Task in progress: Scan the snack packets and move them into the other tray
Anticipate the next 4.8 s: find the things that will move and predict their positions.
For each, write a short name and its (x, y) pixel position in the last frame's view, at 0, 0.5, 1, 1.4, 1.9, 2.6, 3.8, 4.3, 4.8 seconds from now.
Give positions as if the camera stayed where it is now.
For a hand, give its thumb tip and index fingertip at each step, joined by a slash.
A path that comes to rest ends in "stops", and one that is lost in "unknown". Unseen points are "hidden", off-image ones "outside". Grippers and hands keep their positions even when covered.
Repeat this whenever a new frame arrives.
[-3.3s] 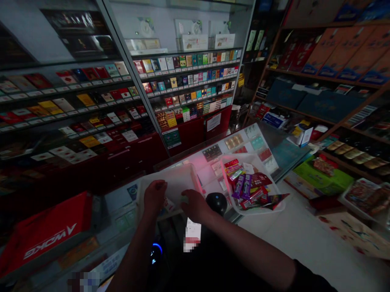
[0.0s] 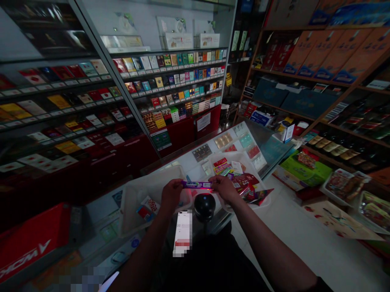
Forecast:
purple snack stick: (196, 185) (195, 189) (190, 189) (169, 195) (158, 202) (163, 196) stops
purple snack stick: (226, 185) (226, 185) (226, 185) (226, 185) (226, 185) hidden (226, 187) (231, 181) (219, 173)
left hand: (183, 185)/(184, 182) (180, 189)/(182, 186) (176, 189)/(177, 185) (157, 189)/(158, 185) (152, 184)/(152, 183) (210, 186)/(208, 181) (237, 200)/(234, 192) (239, 196)/(233, 187) (210, 176)/(206, 174)
right hand: (212, 186)/(209, 182) (214, 188)/(209, 187) (209, 184)/(205, 184) (189, 193)/(186, 191) (169, 208)/(168, 204) (224, 173)/(223, 174) (233, 175)/(234, 175) (241, 173)/(237, 172) (232, 172)/(231, 167)

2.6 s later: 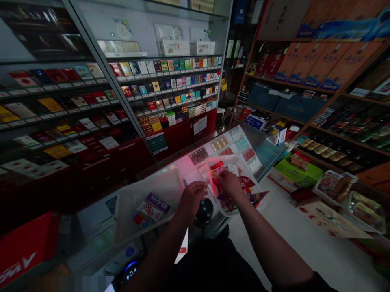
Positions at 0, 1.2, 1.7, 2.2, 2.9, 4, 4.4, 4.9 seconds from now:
purple snack stick: hidden (223, 190) (228, 185) (216, 176) (195, 187) (172, 192) (160, 204) (160, 202)
left hand: (207, 190)/(206, 185) (234, 204)/(231, 195) (236, 200)/(230, 191) (208, 179)/(204, 178) (182, 187)/(181, 183) (158, 189)/(157, 185) (148, 192)/(146, 189) (176, 186)/(175, 184)
right hand: (221, 176)/(220, 177) (230, 178)/(230, 178) (237, 177)/(234, 175) (229, 176)/(228, 171) (213, 186)/(210, 180) (189, 193)/(185, 189) (178, 202)/(173, 197) (199, 192)/(196, 188)

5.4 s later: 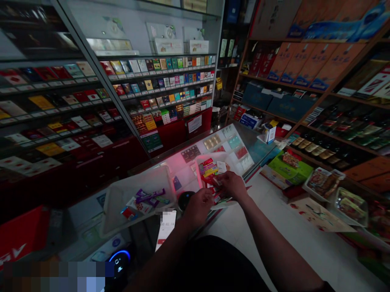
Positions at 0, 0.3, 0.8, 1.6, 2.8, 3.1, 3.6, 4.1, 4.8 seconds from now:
red snack stick: (221, 192) (222, 192) (226, 190) (216, 179) (188, 180) (173, 182) (150, 192) (146, 208) hidden
left hand: (212, 199)/(213, 194) (217, 204)/(215, 195) (220, 201)/(217, 198) (201, 181)/(203, 177) (175, 181)/(176, 177) (159, 182)/(160, 177) (135, 193)/(135, 189) (135, 194)/(135, 193) (195, 175)/(195, 172)
right hand: (222, 179)/(221, 178) (235, 184)/(232, 181) (234, 185)/(234, 184) (232, 176)/(229, 176) (205, 176)/(204, 177) (190, 179)/(188, 179) (167, 189)/(166, 187) (166, 188)/(167, 188) (219, 171)/(220, 172)

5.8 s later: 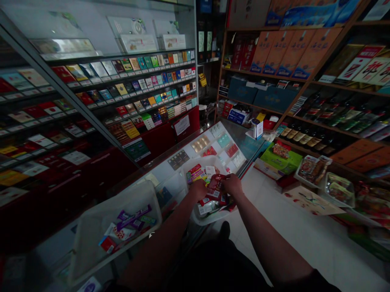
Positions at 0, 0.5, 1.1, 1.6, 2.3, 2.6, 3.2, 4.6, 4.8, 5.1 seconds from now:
dark red snack pouch: (216, 187) (211, 184) (185, 187) (171, 192) (169, 193) (168, 193) (169, 192) (173, 189) (175, 188) (178, 193)
right hand: (223, 181)/(226, 178) (219, 178)/(220, 175) (196, 187)/(195, 186) (182, 194)/(180, 192) (180, 193)/(178, 191) (179, 194)/(177, 192) (179, 193)/(177, 190) (181, 193)/(182, 194) (180, 193)/(183, 192) (189, 187)/(191, 185)

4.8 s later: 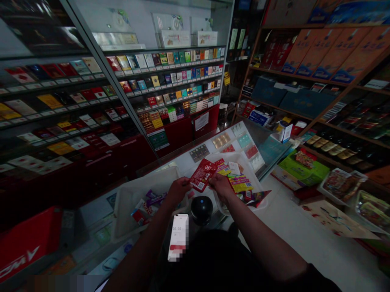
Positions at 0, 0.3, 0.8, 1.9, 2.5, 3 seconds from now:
dark red snack pouch: (203, 175) (204, 181) (201, 179) (142, 197) stops
left hand: (194, 186)/(193, 184) (192, 185)/(194, 186) (188, 180)/(188, 178) (124, 190)/(121, 190) (172, 180)/(170, 178) (218, 179)/(218, 176)
right hand: (210, 180)/(211, 179) (218, 175)/(219, 175) (216, 175)/(215, 175) (152, 192)/(154, 193) (184, 183)/(184, 180) (231, 174)/(231, 173)

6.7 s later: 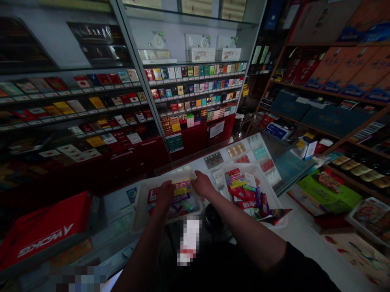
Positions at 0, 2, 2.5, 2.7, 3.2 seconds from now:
yellow and purple snack packet: (237, 180) (237, 177) (242, 184) (246, 184) (238, 182)
right hand: (193, 180)/(194, 174) (245, 177)/(244, 177) (251, 181)/(250, 181) (256, 185)/(253, 185) (250, 181)/(246, 180)

